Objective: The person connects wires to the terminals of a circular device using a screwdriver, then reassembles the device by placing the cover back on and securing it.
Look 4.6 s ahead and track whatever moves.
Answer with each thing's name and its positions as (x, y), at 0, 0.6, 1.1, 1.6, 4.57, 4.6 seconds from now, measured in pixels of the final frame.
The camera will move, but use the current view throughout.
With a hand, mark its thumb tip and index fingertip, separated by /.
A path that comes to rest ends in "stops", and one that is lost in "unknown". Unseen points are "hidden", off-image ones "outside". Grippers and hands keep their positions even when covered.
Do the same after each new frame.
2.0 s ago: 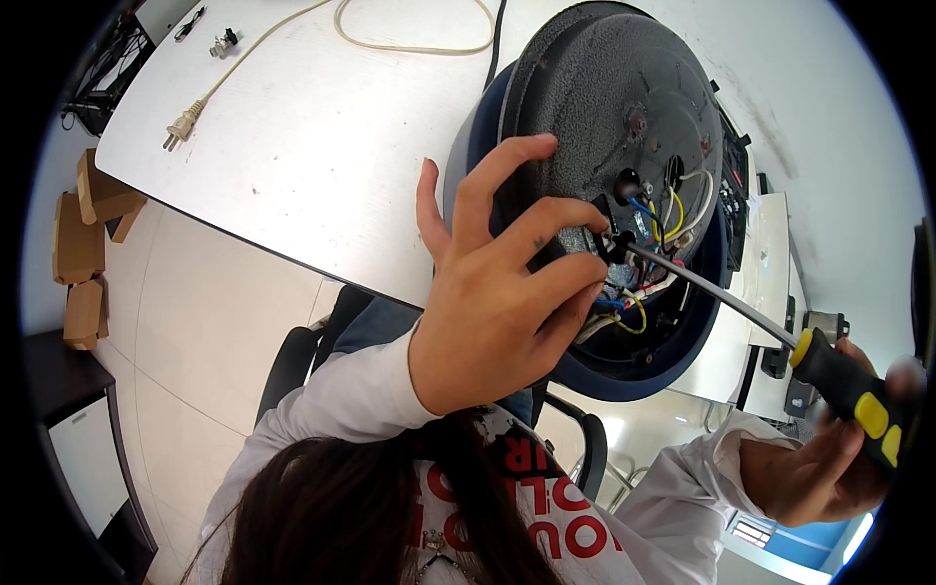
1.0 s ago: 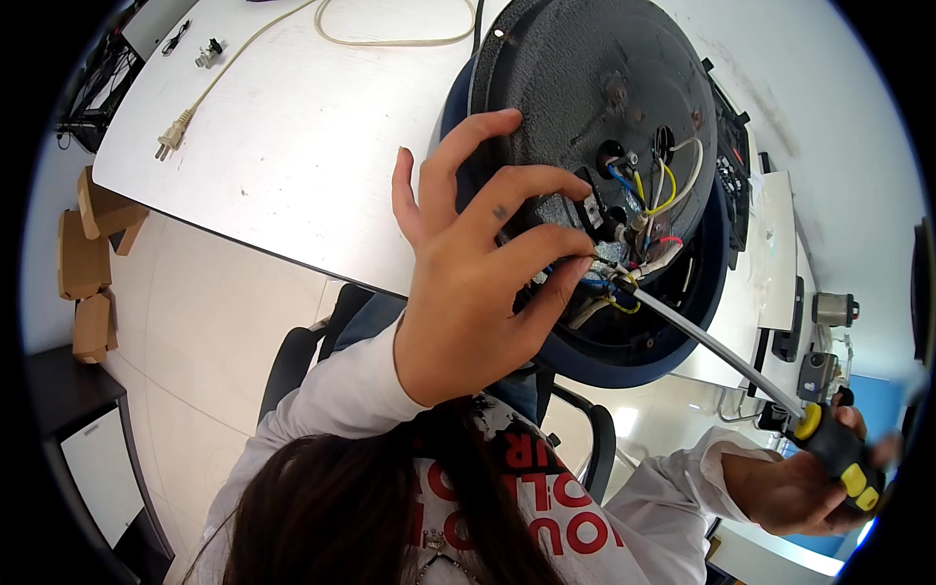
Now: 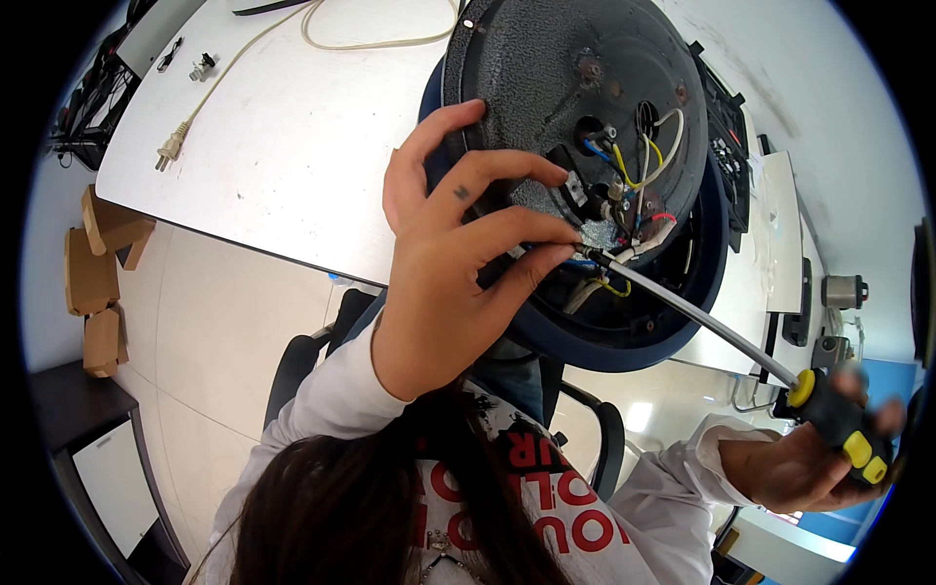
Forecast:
black and yellow screwdriver: (806, 392) (765, 443) (733, 458) (703, 457) (791, 169) (793, 170)
round black heating plate with wires: (578, 114) (578, 109) (573, 108) (567, 109) (596, 122) (596, 120)
left hand: (543, 254)/(555, 244) (524, 257)/(545, 244) (512, 251)/(516, 254) (513, 236)/(514, 242) (544, 185)/(536, 185) (544, 185)/(536, 185)
right hand: (832, 463)/(878, 442) (784, 549)/(816, 571) outside/(778, 546) outside/(733, 546) unknown

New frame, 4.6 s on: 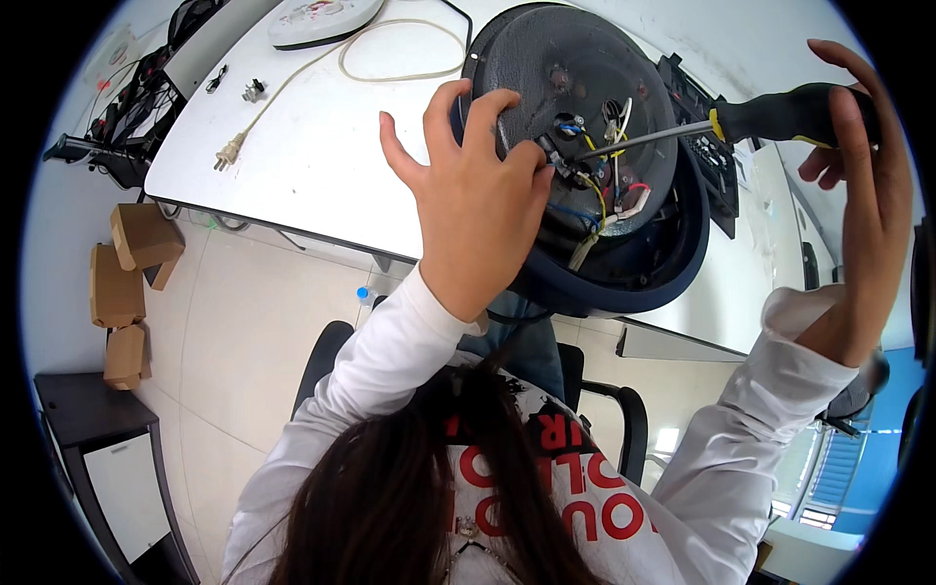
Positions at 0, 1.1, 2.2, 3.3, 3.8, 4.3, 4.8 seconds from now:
black and yellow screwdriver: (727, 123) (726, 147) (792, 193) (811, 193) (815, 206) (819, 180) (821, 200)
round black heating plate with wires: (570, 117) (568, 117) (550, 113) stops
left hand: (538, 170)/(532, 169) (541, 175)/(534, 175) (543, 234)/(543, 199) (549, 248)/(545, 202) (549, 250)/(539, 206) (550, 248)/(540, 200) (560, 249)/(550, 204)
right hand: (832, 103)/(821, 62) (860, 176)/(843, 87) (871, 252)/(880, 191) (881, 228)/(883, 170) (884, 271)/(899, 186) (886, 240)/(891, 168) (895, 247)/(894, 178)

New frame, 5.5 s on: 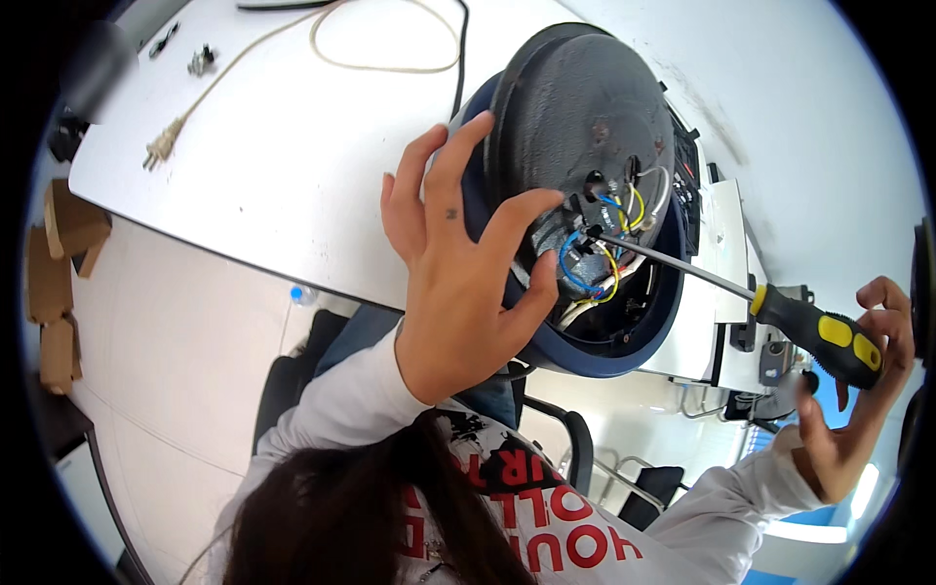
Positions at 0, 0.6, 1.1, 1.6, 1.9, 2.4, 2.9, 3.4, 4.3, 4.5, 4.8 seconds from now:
black and yellow screwdriver: (763, 303) (743, 279) (786, 255) (786, 240) (782, 293) (767, 300) (763, 278) (758, 318) (777, 375) (762, 378) (762, 358)
round black heating plate with wires: (582, 149) (608, 158) (608, 158) (608, 158) (608, 158) (608, 158) (608, 158) (608, 158) (648, 178) (693, 171) (772, 207)
left hand: (522, 258)/(545, 205) (536, 245)/(577, 196) (777, 312)/(798, 248) (793, 361)/(797, 314) (783, 371)/(786, 322) (786, 387)/(809, 334) (762, 366)/(776, 299) (545, 23)/(516, 19) (581, 73)/(564, 56) (602, 74)/(578, 40) (668, 95)/(622, 13)
right hand: (810, 392)/(857, 317) (830, 335)/(855, 280) (857, 316)/(889, 228) (834, 323)/(859, 252) (831, 396)/(883, 287) (786, 381)/(860, 342) (812, 377)/(882, 326) (787, 431)/(848, 394) (833, 404)/(849, 371) (822, 406)/(836, 368) (802, 387)/(823, 358)

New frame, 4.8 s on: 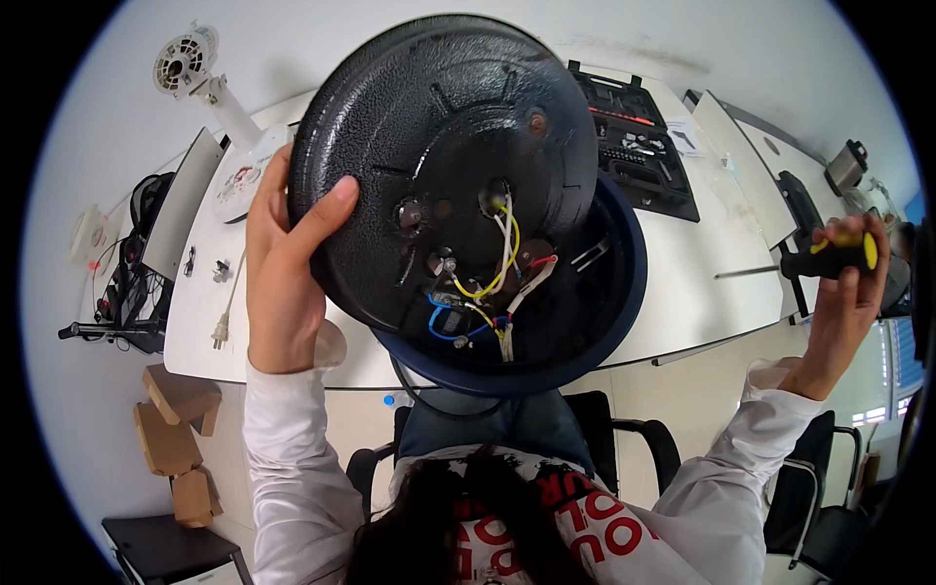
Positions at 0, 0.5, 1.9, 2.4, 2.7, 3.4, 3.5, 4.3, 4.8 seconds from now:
black and yellow screwdriver: (790, 266) (679, 291) (670, 253) (670, 253) hidden hidden hidden hidden hidden
round black heating plate with wires: (443, 175) (503, 163) (563, 337) (571, 345) (598, 298) (671, 297) (672, 297) (597, 251) (490, 252)
left hand: (349, 182)/(333, 136) (397, 263)/(328, 157) (445, 378)/(382, 366) (460, 390)/(449, 404) (516, 367)/(506, 333) (543, 427)/(576, 329) (514, 438)/(530, 322) (437, 369)/(421, 301) (443, 372)/(426, 328)
right hand: (846, 272)/(859, 212) (663, 315)/(662, 297) (637, 352)/(632, 324) (688, 326)/(684, 275) (750, 221)/(679, 221) (642, 124)/(621, 124) (614, 115)/(603, 121) (601, 138)/(554, 125) (532, 137)/(496, 126)

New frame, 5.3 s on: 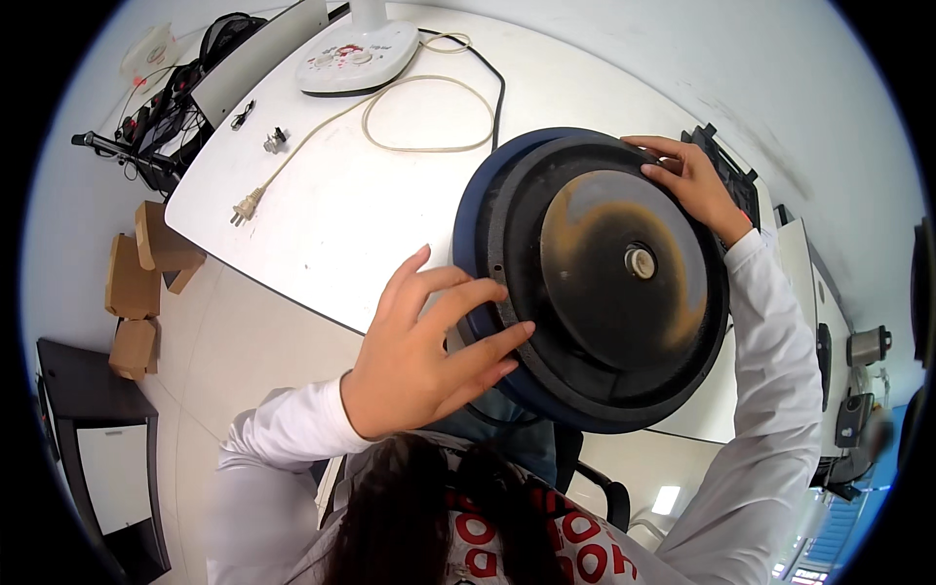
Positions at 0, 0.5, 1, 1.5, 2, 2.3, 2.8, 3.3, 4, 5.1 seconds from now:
round black heating plate with wires: (608, 278) (610, 270) (615, 273) (605, 272) (595, 272) (586, 273) (562, 281) (575, 269) (567, 283) (565, 290)
left hand: (493, 371)/(522, 338) (506, 417)/(540, 360) (510, 411)/(543, 351) (508, 408)/(539, 348) (485, 411)/(522, 371) (459, 412)/(499, 384) (466, 420)/(501, 387) (468, 406)/(500, 386) (482, 400)/(500, 380) (484, 399)/(493, 375)
right hand: (647, 173)/(625, 143) (645, 166)/(625, 137) (652, 164)/(637, 144) (644, 160)/(629, 141) (632, 148)/(616, 130) (615, 141)/(602, 124) (565, 139)/(546, 125) (566, 158)/(542, 141) (563, 455)/(565, 381) (582, 472)/(624, 396)

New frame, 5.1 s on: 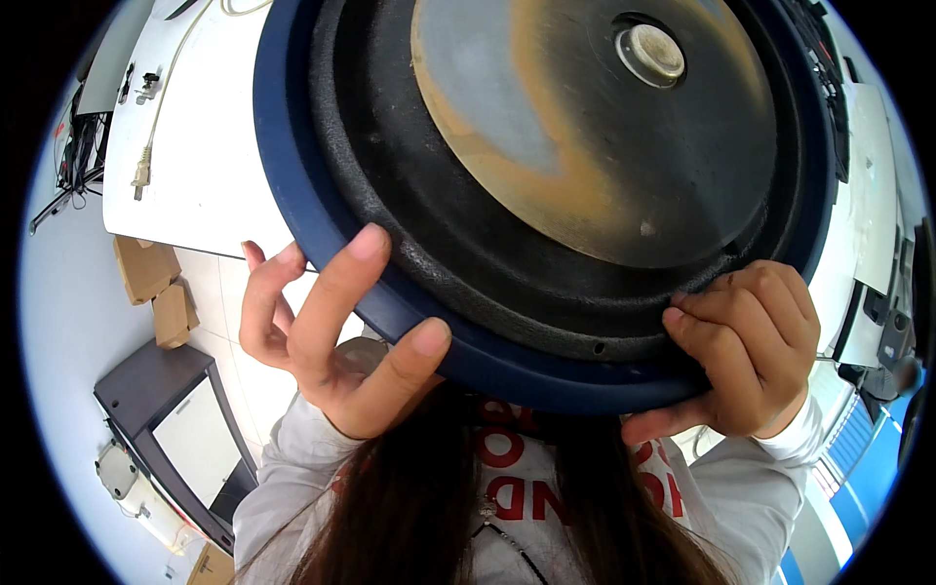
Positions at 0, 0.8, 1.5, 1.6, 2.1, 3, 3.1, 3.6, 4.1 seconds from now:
round black heating plate with wires: (578, 124) (580, 115) (586, 115) (587, 114) (589, 108) (608, 114) (609, 115) (602, 116) (622, 97)
left hand: (461, 326)/(444, 323) (462, 306)/(411, 326) (461, 341)/(449, 339) (460, 339)/(451, 334) (470, 341)/(453, 329) (452, 308)/(419, 296) (454, 306)/(416, 295) (478, 318)/(418, 300) (458, 318)/(419, 297)
right hand: (610, 445)/(689, 326) (653, 419)/(697, 313) (564, 441)/(580, 325) (566, 430)/(579, 321) (505, 398)/(513, 289) (719, 346)/(720, 290) (721, 341)/(725, 287) (719, 352)/(721, 284) (667, 384)/(698, 317)

